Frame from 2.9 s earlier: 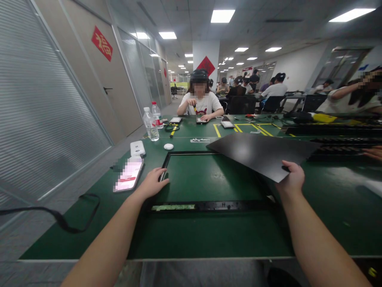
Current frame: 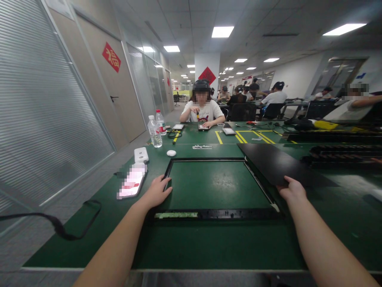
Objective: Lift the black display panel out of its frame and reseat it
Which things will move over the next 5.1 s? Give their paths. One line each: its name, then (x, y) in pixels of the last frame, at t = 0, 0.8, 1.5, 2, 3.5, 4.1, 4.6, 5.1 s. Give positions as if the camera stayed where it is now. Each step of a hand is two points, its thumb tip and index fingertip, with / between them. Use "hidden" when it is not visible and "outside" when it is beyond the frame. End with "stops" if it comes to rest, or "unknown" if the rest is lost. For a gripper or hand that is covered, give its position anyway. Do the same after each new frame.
black display panel: hidden (278, 161) (243, 158) (215, 170) (202, 171) (202, 173) stops
left hand: (171, 187)/(170, 180) (170, 184)/(171, 177) (163, 169)/(167, 166) (159, 174)/(163, 162) (156, 172)/(158, 161) (159, 174)/(162, 160) (161, 174)/(163, 162) (163, 178)/(162, 166)

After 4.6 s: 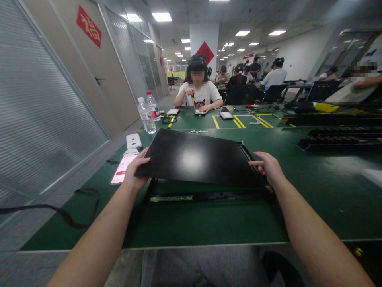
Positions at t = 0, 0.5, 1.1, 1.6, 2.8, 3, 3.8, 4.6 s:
black display panel: (197, 158) (198, 159) (202, 161) stops
left hand: (152, 159)/(155, 147) (155, 163)/(154, 152) (157, 165)/(157, 154) (161, 166)/(159, 156) (163, 159)/(159, 157) (162, 157)/(159, 158) (163, 159)/(162, 156) (161, 161)/(162, 156)
right hand: (255, 154)/(254, 153) (257, 155)/(257, 156) (257, 158)/(257, 157) (258, 160)/(258, 159) (256, 162)/(254, 162) stops

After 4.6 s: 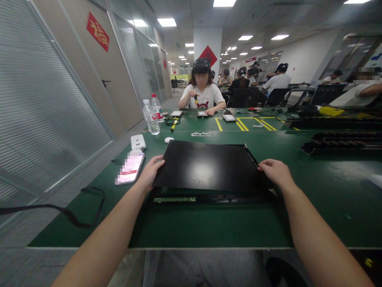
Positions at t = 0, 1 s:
left hand: (166, 162)/(166, 157) (169, 167)/(166, 165)

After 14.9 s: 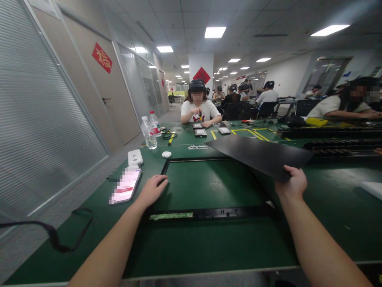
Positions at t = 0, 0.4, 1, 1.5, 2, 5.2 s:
black display panel: hidden (275, 157) (279, 160) (274, 162) (272, 162) (210, 164)
left hand: (169, 181)/(169, 180) (170, 184)/(170, 181) (168, 184)/(169, 181) (168, 185)/(170, 182) (164, 182)/(165, 178) (164, 176)/(161, 166)

